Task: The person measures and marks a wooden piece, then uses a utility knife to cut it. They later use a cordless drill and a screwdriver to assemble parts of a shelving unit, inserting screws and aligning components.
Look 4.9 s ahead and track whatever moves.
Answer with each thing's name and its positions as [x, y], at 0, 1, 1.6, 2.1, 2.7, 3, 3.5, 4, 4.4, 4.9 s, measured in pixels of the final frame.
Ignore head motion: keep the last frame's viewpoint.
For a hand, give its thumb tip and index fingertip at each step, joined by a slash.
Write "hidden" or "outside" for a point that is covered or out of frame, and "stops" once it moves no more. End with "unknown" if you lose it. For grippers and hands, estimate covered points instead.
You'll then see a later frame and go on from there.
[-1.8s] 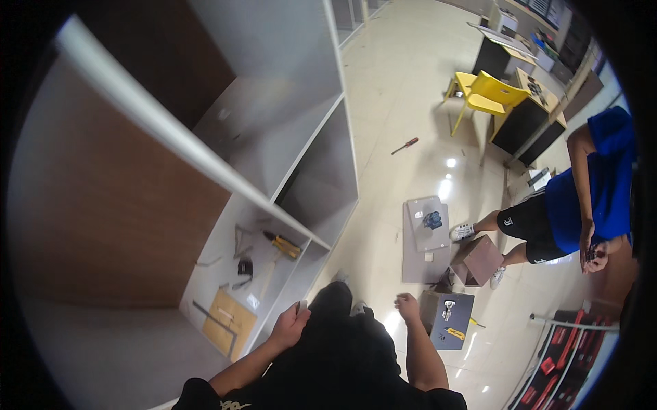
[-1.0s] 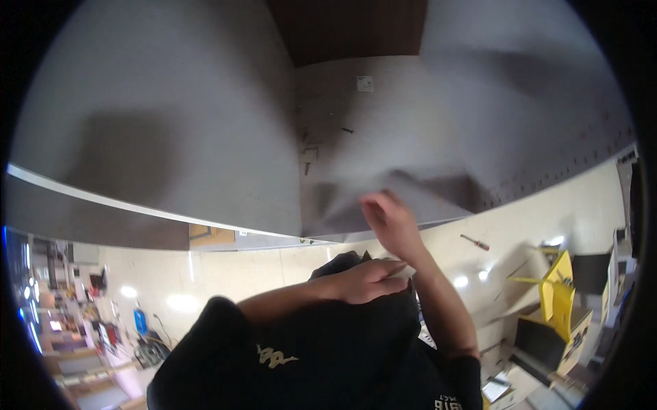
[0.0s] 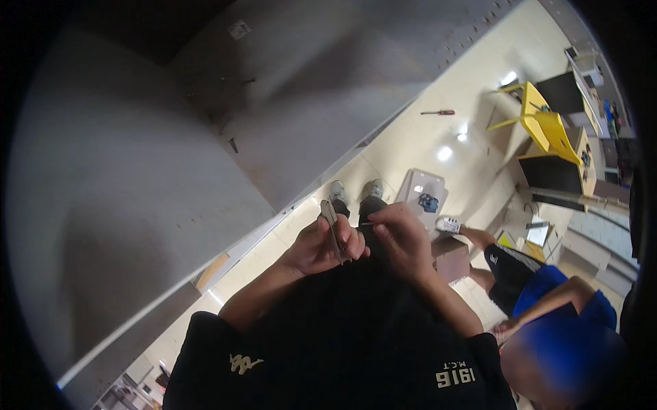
small flat metal bracket: [331, 221] [268, 287] [251, 246] [347, 314] [390, 288] [390, 287] [398, 282] [431, 252] [510, 194] [485, 90]
left hand: [319, 217]/[342, 240] [278, 291]/[277, 300] [263, 255]/[257, 256] [345, 321]/[347, 310] [392, 298]/[384, 290] [389, 298]/[381, 292] [398, 295]/[394, 292] [436, 263]/[426, 257] [509, 199]/[502, 195] [490, 99]/[485, 99]
right hand: [375, 228]/[374, 221] [259, 152]/[253, 142] [327, 167]/[328, 157] [363, 308]/[356, 302] [393, 302]/[389, 296] [388, 307]/[387, 300] [399, 309]/[400, 302] [432, 263]/[431, 260] [505, 203]/[504, 202] [502, 100]/[497, 100]

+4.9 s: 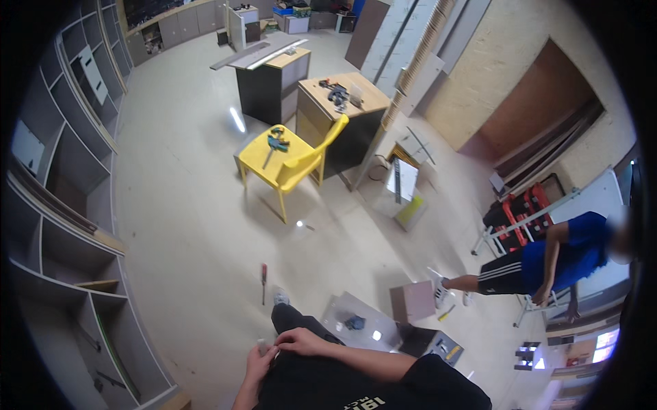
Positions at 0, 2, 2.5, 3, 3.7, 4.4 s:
small flat metal bracket: [263, 347] [255, 247] [238, 259] [272, 254] [202, 272] [156, 283]
left hand: [275, 346]/[273, 350] [263, 253]/[259, 258] [246, 265]/[243, 272] [265, 261]/[266, 261] [175, 252]/[180, 252] [154, 278]/[161, 281]
right hand: [279, 345]/[276, 343] outside [485, 367]/[528, 334] unknown

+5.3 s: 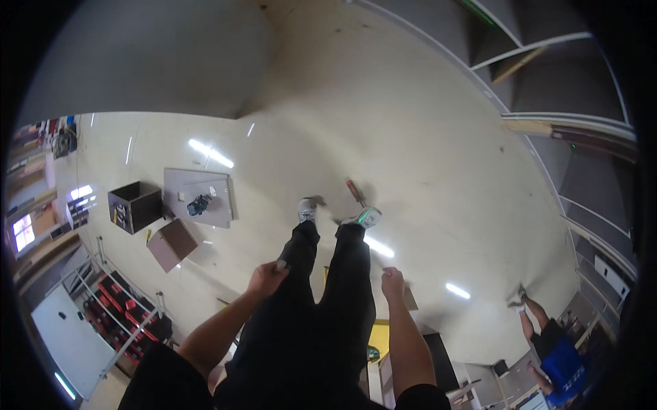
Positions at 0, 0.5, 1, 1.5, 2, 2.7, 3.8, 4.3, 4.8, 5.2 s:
small flat metal bracket: [280, 265] [274, 265] [282, 245] [246, 245] [222, 231] [195, 215] [103, 204] [73, 172] [57, 146] [63, 106]
red-handled screwdriver: [356, 194] [356, 194] [368, 190] [240, 166] [194, 195] [206, 212] stops
left hand: [288, 271]/[281, 273] [275, 263]/[275, 258] [282, 244]/[279, 237] [246, 249]/[243, 243] [205, 231]/[205, 227] [194, 216]/[196, 220] [102, 202]/[105, 206] [73, 169]/[75, 174] [57, 143]/[58, 148] [67, 130]/[67, 133]
right hand: [387, 273]/[386, 269] [351, 199]/[361, 194] [359, 187]/[359, 189] [259, 183]/[255, 177] [205, 186]/[206, 187] [172, 150]/[176, 149] [108, 90]/[113, 89] [86, 121]/[91, 119] [78, 80]/[81, 79] [84, 91]/[86, 91]

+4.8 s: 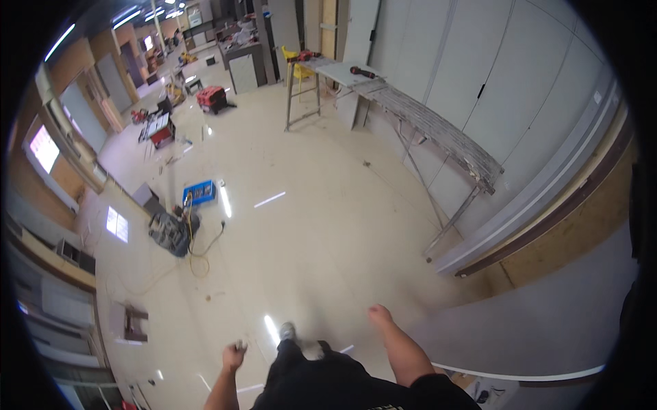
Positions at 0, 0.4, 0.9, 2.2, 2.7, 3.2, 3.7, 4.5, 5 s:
small flat metal bracket: [240, 345] [288, 281] [339, 210] hidden outside outside outside hidden hidden
left hand: [248, 346]/[242, 350] [248, 301]/[242, 300] [335, 224]/[341, 218] [405, 388]/[409, 381] outside outside outside unknown
right hand: [370, 311]/[371, 310] [377, 353]/[377, 355] [299, 382]/[299, 382] outside outside outside unknown

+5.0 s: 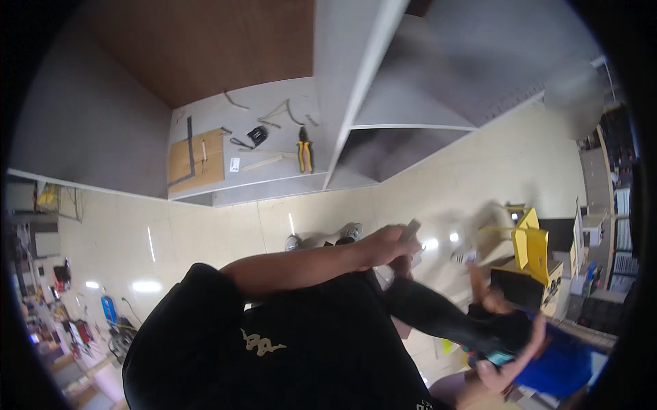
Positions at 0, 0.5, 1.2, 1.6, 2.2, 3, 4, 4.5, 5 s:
small flat metal bracket: [410, 231] [265, 249] [123, 290] [99, 293] [64, 225] [105, 151] [138, 200] [178, 245] [259, 252]
teal cordless drill: [467, 326] [288, 298] [93, 265] [83, 271] [75, 176] [96, 213] [140, 307] [199, 270] [323, 301]
left hand: [419, 247]/[414, 253] [267, 265]/[275, 267] [130, 283]/[131, 275] [99, 285]/[101, 286] [68, 220]/[69, 222] [104, 161]/[104, 160] [135, 296]/[137, 292] [171, 258]/[171, 255] [288, 294]/[279, 294]
right hand: [483, 358]/[534, 311] [274, 324]/[221, 311] [109, 261]/[92, 266] [100, 294]/[94, 281] [87, 193]/[90, 189] [102, 224]/[109, 223] [146, 305]/[165, 287] [188, 273]/[197, 242] [299, 291]/[295, 276]

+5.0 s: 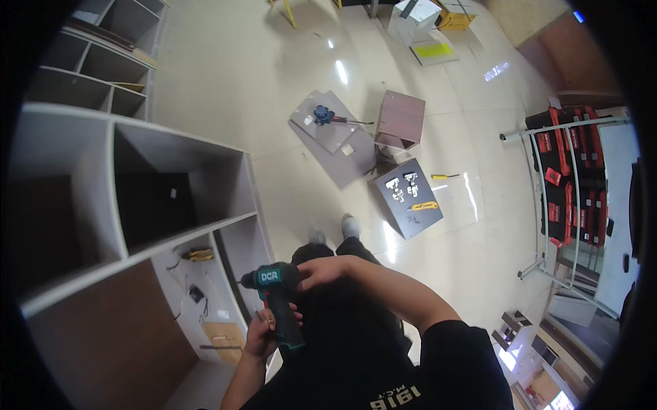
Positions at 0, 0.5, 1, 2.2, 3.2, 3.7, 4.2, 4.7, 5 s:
small flat metal bracket: [265, 318] [282, 245] [297, 188] hidden hidden [212, 337] [210, 323] [216, 323] [221, 327]
red-handled screwdriver: [351, 121] [351, 121] [358, 145] [303, 313] [217, 377] [212, 346] stops
teal cordless drill: [274, 284] [310, 172] [285, 165] [330, 409] [212, 397] [209, 338] [208, 321] stops
left hand: [267, 321]/[273, 327] [311, 201]/[312, 202] [299, 186]/[304, 187] [334, 406]/[333, 401] [216, 398]/[216, 394] [213, 338]/[216, 339] [212, 323]/[214, 323] [218, 324]/[217, 322] [221, 328]/[222, 328]
right hand: [296, 286]/[290, 282] [351, 134]/[351, 132] [359, 137]/[364, 142] [317, 302]/[305, 306] [225, 373]/[220, 370] [221, 345]/[216, 342] stops

